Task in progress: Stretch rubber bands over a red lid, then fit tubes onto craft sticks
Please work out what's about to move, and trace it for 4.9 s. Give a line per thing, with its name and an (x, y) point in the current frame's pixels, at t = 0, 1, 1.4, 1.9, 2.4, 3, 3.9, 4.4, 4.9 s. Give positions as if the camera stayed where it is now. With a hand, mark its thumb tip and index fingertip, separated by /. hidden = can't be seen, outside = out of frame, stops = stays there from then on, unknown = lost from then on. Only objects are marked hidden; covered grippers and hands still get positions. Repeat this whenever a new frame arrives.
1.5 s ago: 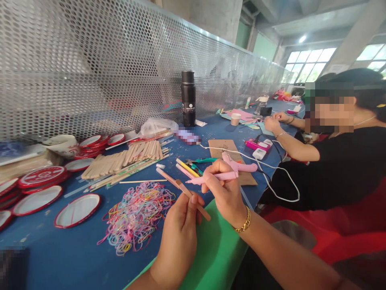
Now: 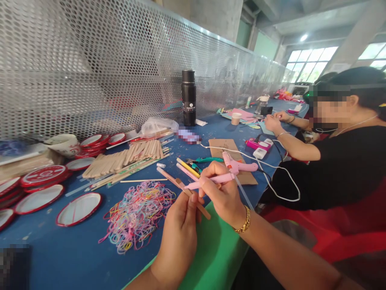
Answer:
wooden craft stick: (193, 198) (193, 199) (193, 199) (193, 200) (193, 200) (191, 198) (182, 223) (184, 230) (185, 233)
pink marker: (210, 181) (211, 181) (212, 181) (209, 184) (211, 182) (216, 181) (198, 185) (205, 194) (213, 208)
left hand: (200, 190)/(202, 210) (198, 192)/(203, 209) (198, 192)/(204, 206) (198, 192)/(202, 210) (197, 193)/(204, 207) (194, 193)/(203, 203) (186, 218)/(196, 230) (191, 226)/(197, 242) (194, 230)/(197, 248)
right hand: (201, 177)/(206, 186) (202, 177)/(206, 186) (203, 177)/(207, 188) (198, 180)/(205, 190) (202, 178)/(206, 189) (209, 175)/(211, 186) (189, 182)/(187, 188) (193, 192)/(193, 197) (203, 203)/(210, 214)

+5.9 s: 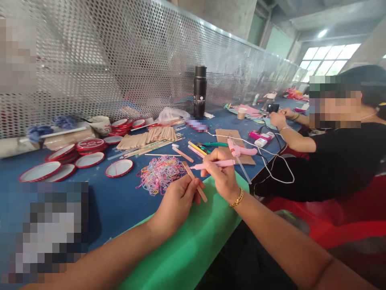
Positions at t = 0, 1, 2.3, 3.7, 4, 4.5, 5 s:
pink marker: (213, 164) (214, 162) (213, 162) (211, 164) (211, 165) (213, 158) (213, 155)
right hand: (205, 160)/(208, 170) (207, 159)/(209, 167) (206, 159)/(209, 166) (203, 161)/(207, 169) (202, 161)/(207, 170) (208, 153)/(205, 159) (194, 164)/(202, 152)

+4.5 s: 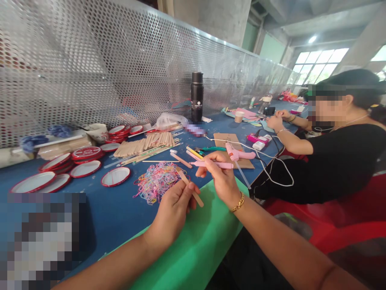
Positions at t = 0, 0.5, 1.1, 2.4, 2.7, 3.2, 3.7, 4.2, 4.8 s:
pink marker: (212, 164) (212, 161) (209, 162) (209, 171) stops
right hand: (207, 159)/(204, 166) (193, 171)/(200, 158) (202, 162)/(200, 159) (201, 167)/(204, 175) (202, 166)/(205, 174) (200, 168)/(203, 176) stops

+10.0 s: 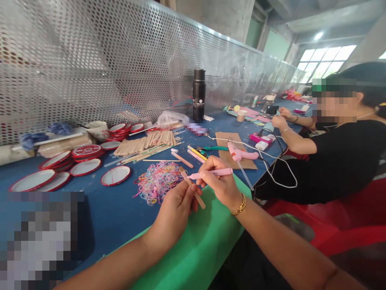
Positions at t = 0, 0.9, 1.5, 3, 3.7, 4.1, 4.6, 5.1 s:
wooden craft stick: (192, 188) (192, 187) (191, 187) (182, 185) (169, 178) (166, 182) stops
pink marker: (210, 174) (211, 173) (210, 172) hidden (205, 170) (209, 173) (217, 168) (212, 174)
clear marker cap: (175, 150) (175, 150) (175, 150) hidden (188, 174) (190, 174) (186, 172) (190, 173)
left hand: (200, 183)/(200, 198) (201, 181)/(200, 197) (200, 182)/(199, 197) (185, 175)/(197, 193) (181, 171)/(186, 186) (185, 172)/(189, 186) (183, 169)/(184, 186) (186, 171)/(189, 188)
right hand: (200, 171)/(203, 178) (201, 169)/(205, 177) (201, 169)/(205, 176) (173, 151)/(172, 149) (196, 180)/(192, 178) (196, 183)/(192, 174) (212, 179)/(198, 166) (206, 181)/(205, 182)

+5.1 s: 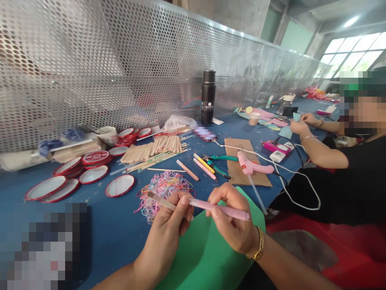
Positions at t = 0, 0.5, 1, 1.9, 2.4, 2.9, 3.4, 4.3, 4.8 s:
wooden craft stick: (168, 205) (166, 207) (163, 210) (171, 209) (170, 207) (176, 228) (181, 230) (180, 216) (183, 210)
pink marker: (220, 209) (216, 214) (215, 216) (193, 167) stops
light pink marker: (204, 169) (204, 169) (204, 169) (201, 167) (208, 165) (213, 209) (223, 207) (218, 177) (199, 169)
clear marker cap: (194, 202) (191, 205) (190, 206) (184, 160) stops
left hand: (190, 194)/(193, 211) (188, 195)/(191, 213) (188, 197)/(190, 212) (189, 197)/(196, 202) (193, 197)/(195, 193) (205, 219)/(205, 245) (206, 221)/(198, 256) (203, 211)/(201, 215) (195, 201)/(207, 204)
right hand: (212, 208)/(212, 209) (208, 213)/(207, 217) (205, 215)/(205, 220) (208, 173)/(208, 173) (220, 168)/(221, 171) (222, 195)/(227, 201) (206, 199)/(208, 224) (206, 179)/(203, 180) (201, 169)/(195, 169)

